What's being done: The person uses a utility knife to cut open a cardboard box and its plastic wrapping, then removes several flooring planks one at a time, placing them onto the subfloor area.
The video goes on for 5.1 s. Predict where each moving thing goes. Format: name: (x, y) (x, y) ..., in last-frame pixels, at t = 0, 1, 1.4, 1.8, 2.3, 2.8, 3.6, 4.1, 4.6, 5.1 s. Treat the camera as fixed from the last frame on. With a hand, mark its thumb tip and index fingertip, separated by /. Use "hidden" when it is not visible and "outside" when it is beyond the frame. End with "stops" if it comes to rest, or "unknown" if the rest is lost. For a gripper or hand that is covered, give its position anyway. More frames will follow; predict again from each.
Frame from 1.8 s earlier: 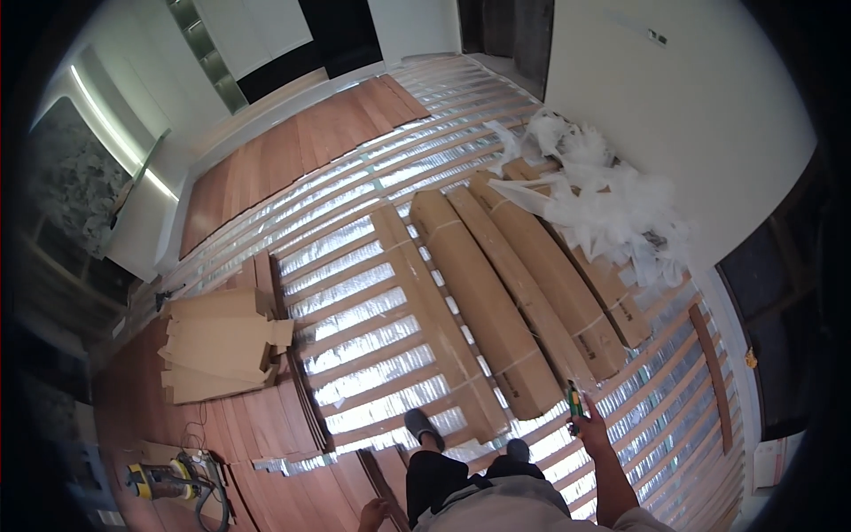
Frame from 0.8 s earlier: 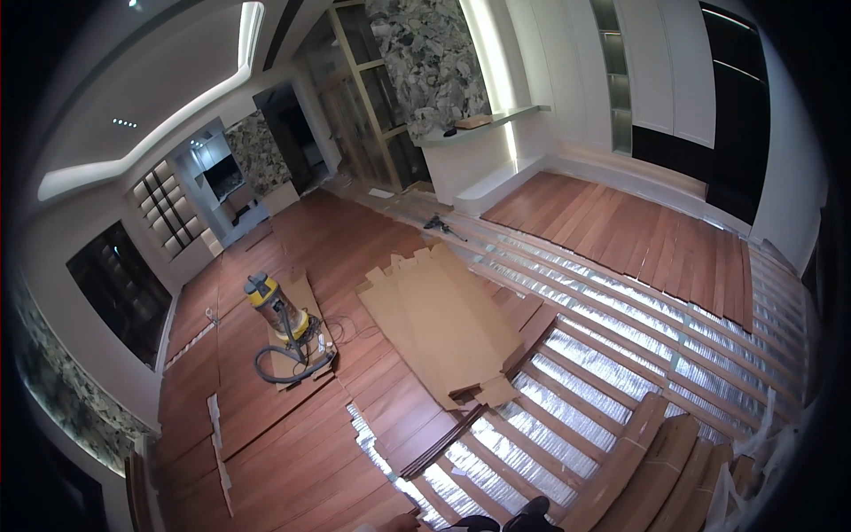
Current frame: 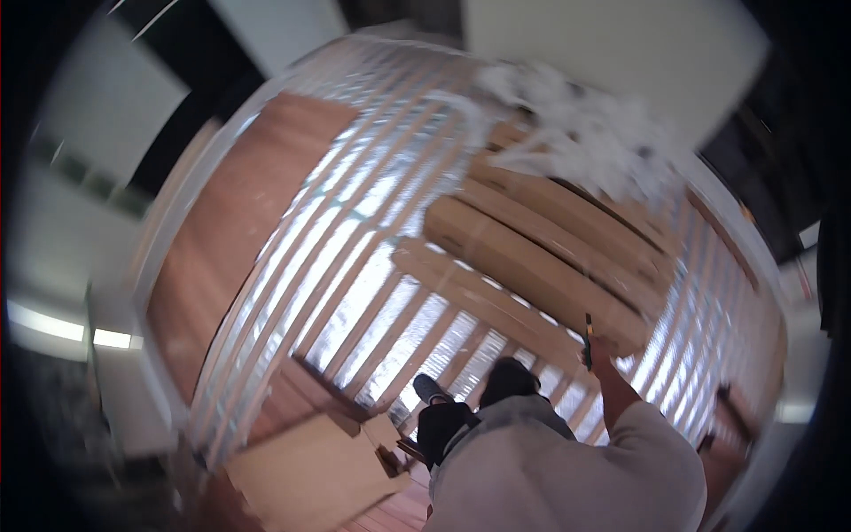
green and yellow utility knife: (588, 343) (550, 464) (590, 428) (566, 445) (578, 391) (571, 391) (474, 322) (441, 302) (442, 298) (433, 296)
long cardboard flooring box: (489, 306) (489, 306) (489, 306) (489, 306) (489, 306) (534, 335) (490, 285) stops
left hand: (444, 494)/(442, 493) (410, 399)/(412, 395) (386, 409)/(381, 404) (413, 369)/(415, 369) (440, 306)/(442, 298) (449, 304)/(451, 289) (394, 333)/(387, 327) (391, 330)/(384, 322) stops
right hand: (591, 333)/(586, 344) (539, 463)/(537, 469) (580, 431)/(579, 438) (562, 443)/(559, 447) (580, 390)/(571, 399) (575, 387)/(567, 395) (474, 320)/(472, 324) (439, 296)/(438, 305) (444, 293)/(443, 302) (434, 288)/(430, 297)

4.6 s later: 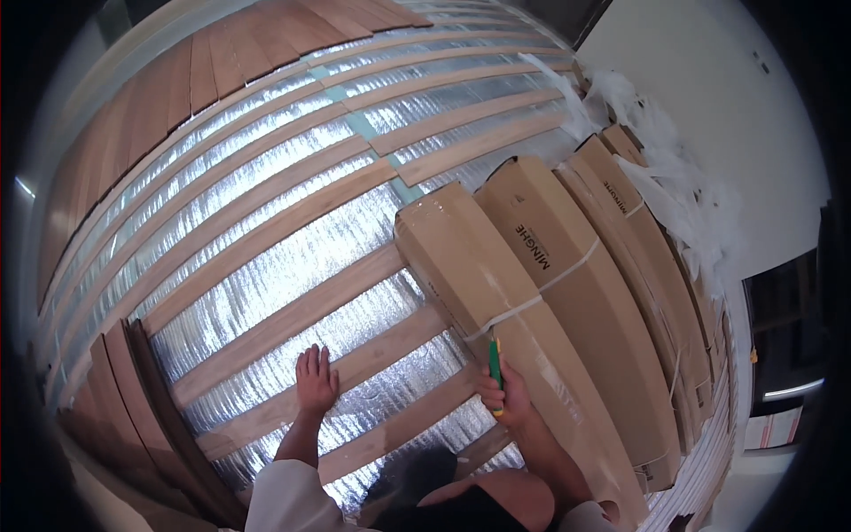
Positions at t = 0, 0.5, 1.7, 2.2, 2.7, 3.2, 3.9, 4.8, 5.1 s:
green and yellow utility knife: (495, 366) (476, 355) (431, 200) (513, 170) (411, 192) (417, 180) (557, 341) (636, 518) (639, 517)
long cardboard flooring box: (519, 339) (519, 339) (519, 339) (519, 339) (519, 339) (519, 339) (519, 339) (535, 416) (553, 433)
left hand: (335, 372)/(325, 349) (334, 371)/(325, 349) (333, 377)/(326, 355) (334, 380)/(326, 358) (335, 377)/(327, 353) (332, 378)/(326, 357) (328, 372)/(324, 353) (502, 373)/(519, 354) (538, 412)/(564, 393)
right hand: (501, 355)/(493, 377) (486, 337)/(467, 354) (447, 194)/(444, 191) (529, 173)/(527, 167) (398, 223)/(398, 220) (432, 179)/(431, 174) (568, 355)/(564, 341) (639, 525)/(638, 520) outside

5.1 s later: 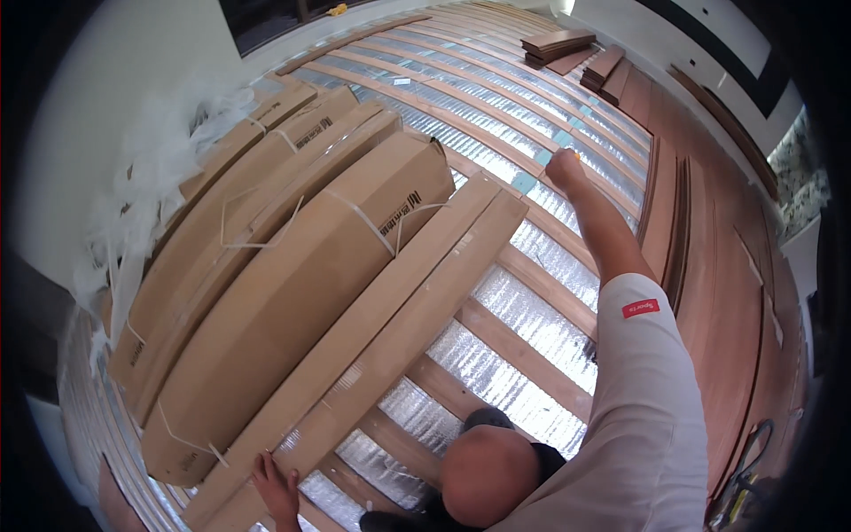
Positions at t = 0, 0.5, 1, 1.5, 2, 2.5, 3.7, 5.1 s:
green and yellow utility knife: (483, 192) (485, 175) (513, 199) (554, 266) (475, 298) (543, 263) (502, 313) (414, 327)
long cardboard flooring box: (379, 332) (370, 329) (378, 335) (379, 349) (381, 355) (366, 341) (396, 353) (372, 387)
left hand: (291, 475)/(265, 455) (282, 473)/(258, 461) (287, 478)/(266, 463) (315, 500)/(313, 493) (350, 496)/(353, 490) (321, 477)/(327, 473) (264, 464)/(272, 454) (301, 476)/(271, 465)
right hand: (556, 171)/(557, 170) (498, 181)/(494, 180) (527, 203)/(525, 203) (556, 278)/(560, 267) (491, 309)/(494, 300) (544, 263)/(539, 272) (502, 323)/(505, 321) (425, 341)/(412, 321)

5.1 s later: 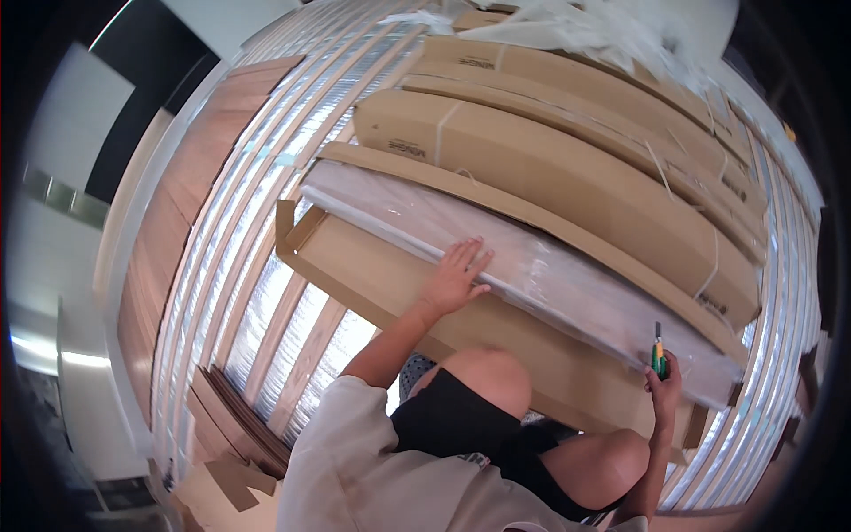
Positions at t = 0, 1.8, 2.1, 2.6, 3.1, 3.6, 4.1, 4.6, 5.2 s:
green and yellow utility knife: (658, 356) (513, 251) (655, 334) (738, 406) (588, 490) (588, 482) (588, 473) (573, 480) (573, 480)
translucent plastic wrapping: (525, 269) (525, 269) (525, 269) (570, 293) (524, 296) (533, 292) (558, 322) (558, 308) (605, 333)
reddish-brown flooring plank: hidden hidden hidden hidden (547, 286) (547, 286) (547, 286) (547, 286) (616, 304)
left hand: (487, 284)/(493, 251) (395, 232)/(390, 215) (389, 223)/(382, 209) (481, 274)/(492, 249) (447, 332)/(448, 325) (457, 297)/(439, 299) (512, 292)/(527, 270) (535, 243)/(520, 220) (496, 279)/(517, 240)
right hand: (649, 370)/(660, 353) (532, 260)/(517, 251) (672, 345)/(659, 330) (741, 418)/(739, 406) (588, 492)/(588, 495) (640, 391)/(657, 370) (568, 461)/(569, 462) (640, 417)/(644, 409) (716, 380)/(722, 381)

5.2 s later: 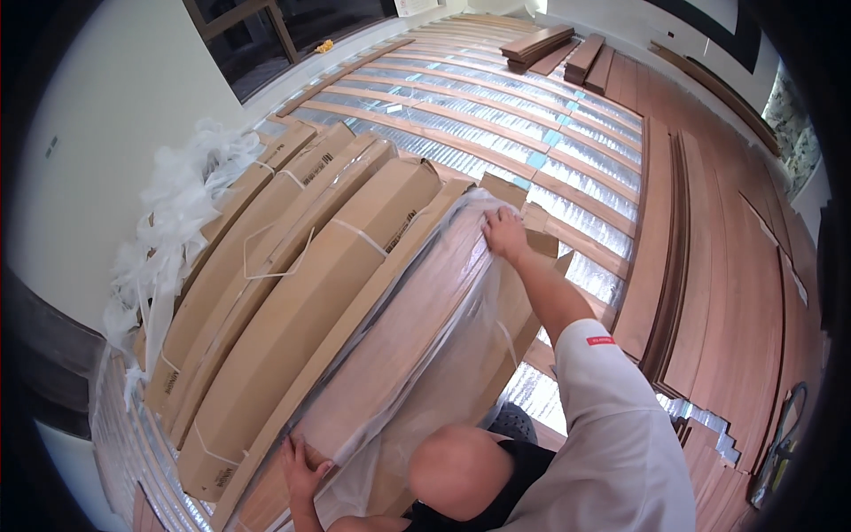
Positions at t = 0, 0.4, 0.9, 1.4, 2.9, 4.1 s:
translucent plastic wrapping: (419, 352) (411, 350) (421, 349) (384, 318) stops
reddish-brown flooring plank: (392, 339) (393, 339) (408, 359) (419, 398) (420, 329) (386, 357)
thin white foam sheet: hidden hidden hidden (409, 374) (378, 348) (349, 436)
left hand: (331, 466)/(301, 441) (338, 471)/(297, 429) (342, 481)/(308, 440) (358, 496)/(332, 464) (346, 370)/(343, 353) (322, 435)/(319, 428)
right hand: (485, 226)/(490, 214) (501, 215)/(506, 214) (529, 241)/(533, 243) (582, 265)/(572, 265) (578, 174)/(583, 163) (437, 368)/(436, 361)

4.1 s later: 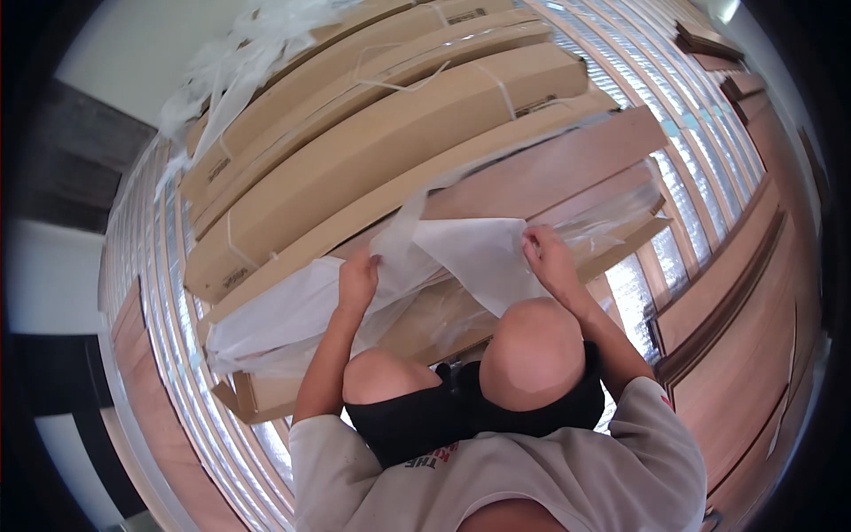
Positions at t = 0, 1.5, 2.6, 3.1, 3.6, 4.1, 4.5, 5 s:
reddish-brown flooring plank: (485, 206) (359, 270) (707, 93) (770, 213) (732, 233) (712, 224) (707, 223) (702, 233)
thin white foam sheet: (392, 273) (276, 415) hidden hidden hidden hidden hidden hidden
left hand: (376, 257)/(377, 249) (358, 342)/(357, 329) (763, 244)/(781, 128) (649, 299)/(648, 268) (655, 283)/(636, 278) (673, 253)/(653, 250) (653, 251)/(637, 252) (654, 270)/(655, 262)
right hand: (529, 242)/(530, 235) (436, 272)/(395, 234) (703, 304)/(731, 240) (773, 276)/(768, 273) (740, 247)/(729, 253) (716, 227)/(708, 240) (679, 262)/(686, 259) (626, 336)/(629, 323)

